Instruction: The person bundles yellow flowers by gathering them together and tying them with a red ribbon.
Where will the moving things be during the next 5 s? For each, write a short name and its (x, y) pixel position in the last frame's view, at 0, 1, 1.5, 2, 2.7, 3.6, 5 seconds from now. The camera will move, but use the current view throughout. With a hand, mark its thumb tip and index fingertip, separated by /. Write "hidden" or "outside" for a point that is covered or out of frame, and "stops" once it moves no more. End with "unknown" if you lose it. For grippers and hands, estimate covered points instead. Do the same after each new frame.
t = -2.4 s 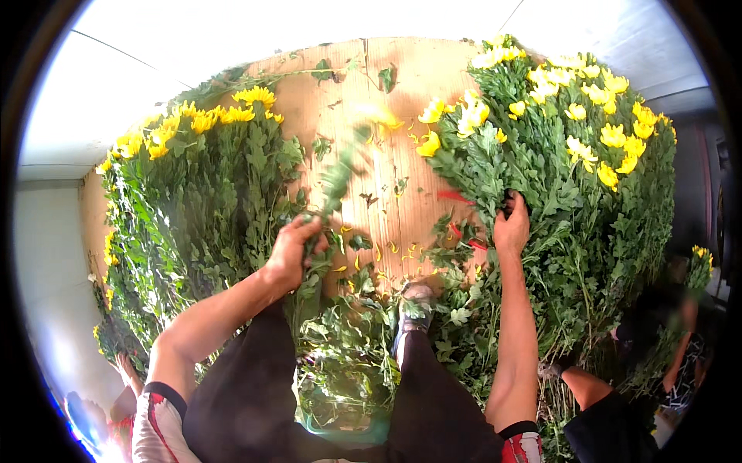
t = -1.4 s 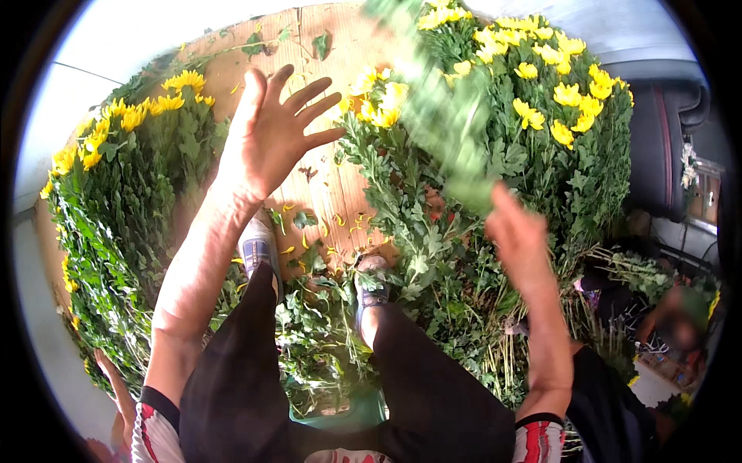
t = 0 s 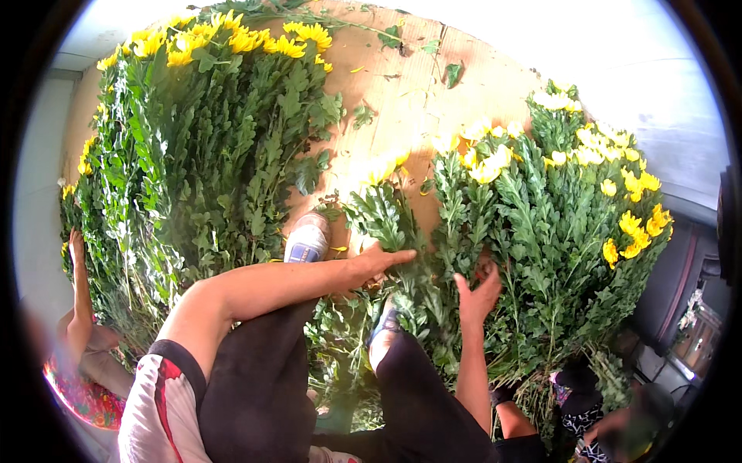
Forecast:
bunch of yellow flowers: (388, 231) (393, 242) (395, 248) (378, 248) (396, 239) (401, 240) (414, 236)
left hand: (409, 257)/(395, 257) (430, 227)/(430, 219) (433, 283)/(440, 264) (427, 312)/(448, 284) (403, 221)/(412, 228) (393, 222)/(385, 224) (439, 273)/(444, 261)
right hand: (464, 275)/(496, 266) (444, 298)/(442, 300) (434, 305)/(439, 295) (442, 307)/(444, 295) (516, 264)/(526, 256) (479, 269)/(486, 263) (434, 315)/(419, 318)

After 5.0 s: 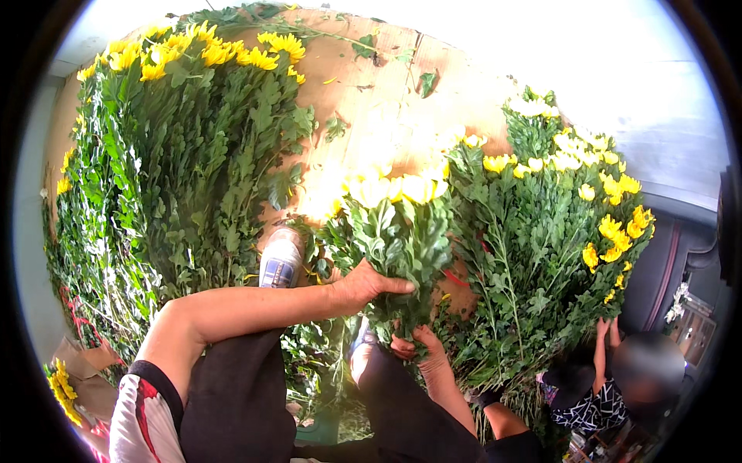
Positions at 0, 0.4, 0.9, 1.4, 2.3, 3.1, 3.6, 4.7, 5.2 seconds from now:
bunch of yellow flowers: (388, 249) (384, 263) (357, 245) (370, 242) (359, 247) (377, 230) (378, 236) (377, 237) (363, 240)
left hand: (415, 286)/(419, 274) (384, 334)/(401, 333) (357, 276)/(363, 279) (378, 258)/(387, 265) (365, 257)/(380, 259) (383, 250)/(396, 257) (380, 243)/(393, 253) (375, 265)/(383, 261) (359, 264)/(374, 268)
right hand: (413, 327)/(398, 330) (406, 345)/(402, 334) (430, 284)/(454, 261) (392, 297)/(400, 276) (390, 298)/(392, 280) (491, 261)/(496, 257) (401, 312)/(402, 304) (398, 299)/(401, 285) (379, 312)/(377, 300)

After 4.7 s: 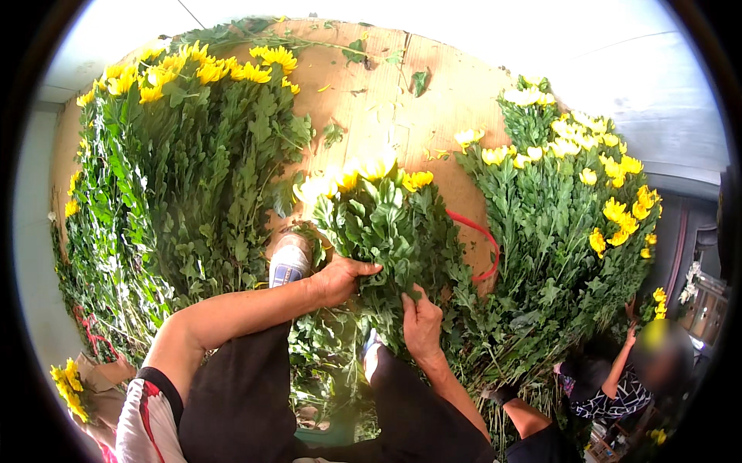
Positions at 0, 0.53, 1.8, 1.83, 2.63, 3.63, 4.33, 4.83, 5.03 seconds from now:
bunch of yellow flowers: (380, 237) (366, 241) (311, 242) (311, 242) (314, 244) (395, 236) (384, 237) (349, 229) (309, 237)
leafy yellow flower stem: hidden hidden hidden hidden (419, 228) (453, 302) (445, 304) (438, 287) (424, 242)
left hand: (380, 264)/(388, 260) (363, 264)/(379, 268) (318, 252)/(328, 242) (319, 252)/(329, 242) (326, 247)/(334, 246) (368, 301)/(400, 291) (374, 314)/(400, 280) (360, 280)/(381, 261) (339, 254)/(344, 242)
right hand: (405, 297)/(407, 283) (387, 311)/(385, 300) (440, 242)/(459, 226) (439, 245)/(457, 229) (419, 288)/(422, 252) (434, 334)/(441, 315) (434, 327)/(436, 308) (440, 323)/(442, 302) (439, 293)/(442, 275)

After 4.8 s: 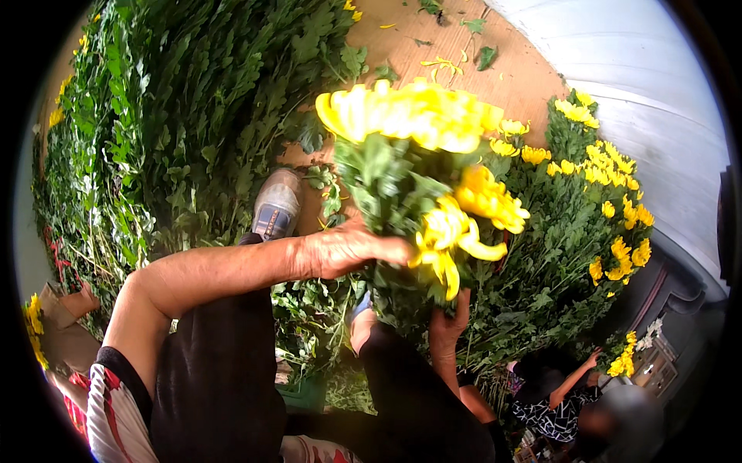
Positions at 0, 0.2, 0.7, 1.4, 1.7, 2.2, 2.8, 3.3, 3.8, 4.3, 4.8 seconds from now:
bunch of yellow flowers: (394, 191) (332, 185) (310, 179) (314, 181) (319, 179) (326, 183) (370, 179) (375, 184) (362, 182) stops
leafy yellow flower stem: (446, 266) (441, 216) (430, 213) outside outside stops
left hand: (400, 253)/(417, 233) (364, 212)/(368, 198) (340, 206)/(346, 197) (340, 199)/(348, 194) (341, 200)/(348, 195) (351, 201)/(354, 196) (368, 197)/(377, 194) (385, 196)/(394, 202) (383, 214)/(385, 216) (386, 202)/(391, 208) (384, 212)/(384, 214)
right hand: (439, 302)/(447, 282) (447, 273)/(455, 255) (436, 271)/(440, 267) (532, 42)/(521, 41) (459, 233)/(471, 223) (428, 217)/(445, 200) (403, 267)/(413, 229) (401, 263)/(411, 239) (390, 249)/(394, 231) (455, 255)/(466, 237) (387, 282)/(387, 257)

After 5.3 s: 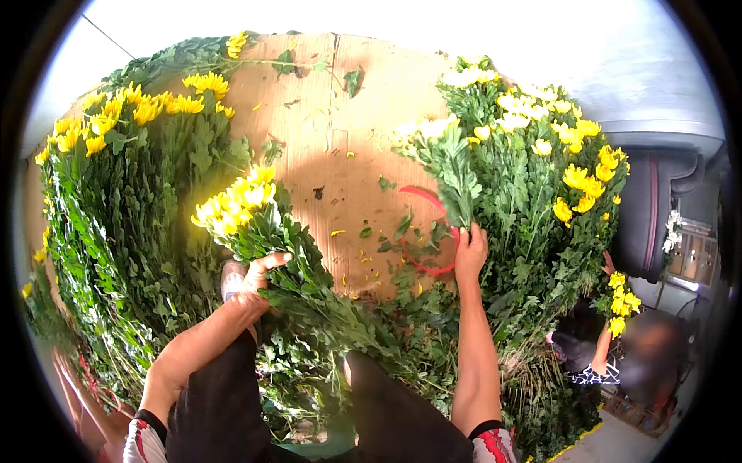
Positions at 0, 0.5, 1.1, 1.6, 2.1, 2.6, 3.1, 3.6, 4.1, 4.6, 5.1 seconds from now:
bunch of yellow flowers: (278, 249) (280, 264) (268, 266) (265, 265) (264, 262) (260, 261) (264, 259) (263, 260) (285, 228) (294, 208) (273, 230)
red ribbon: (450, 222) (466, 219) (413, 265) stops
left hand: (289, 255)/(295, 254) (270, 255)/(276, 251) (269, 255)/(277, 255) (266, 262)/(275, 259) (270, 261)/(275, 255) (266, 259)/(270, 256) (272, 260)/(276, 255) (269, 260)/(276, 255) (286, 233)/(301, 220) (310, 235)/(302, 224) (267, 237)/(274, 228)
right hand: (464, 233)/(469, 228) (416, 250)/(423, 239) (495, 249)/(522, 211) (439, 257)/(446, 243) (468, 236)/(465, 238) (413, 256)/(416, 245) (428, 265)/(427, 260) (385, 251)/(385, 231) (353, 285)/(339, 247) (353, 284)/(340, 249) (537, 253)/(537, 248)

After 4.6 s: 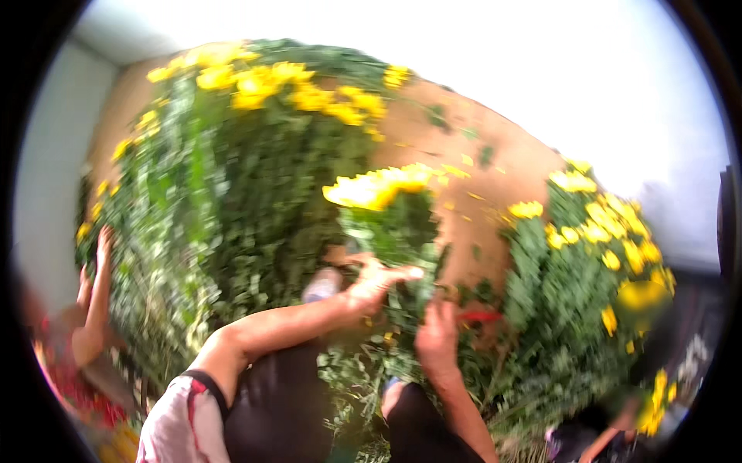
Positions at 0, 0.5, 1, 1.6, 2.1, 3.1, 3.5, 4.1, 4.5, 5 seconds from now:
bunch of yellow flowers: (394, 243) (364, 255) (381, 257) (384, 257) (380, 262) (394, 258) (412, 252) (407, 202) hidden hidden
red ribbon: (479, 316) (479, 316) (479, 316) (479, 316) (479, 316) (479, 316) (479, 316) (494, 339) hidden hidden
left hand: (406, 271)/(393, 258) (360, 259)/(365, 253) (372, 261)/(376, 256) (375, 263)/(380, 259) (376, 272)/(380, 263) (402, 283)/(405, 278) (423, 289)/(426, 285) (388, 223)/(397, 203) unknown
right hand: (425, 321)/(425, 290) (572, 333)/(572, 329) (598, 323)/(604, 317) (601, 324)/(605, 325) (595, 348)/(602, 341) (558, 329)/(566, 321) (445, 310)/(446, 282) (494, 351)/(510, 299) (478, 410)/(482, 407) (404, 459)/(412, 450)

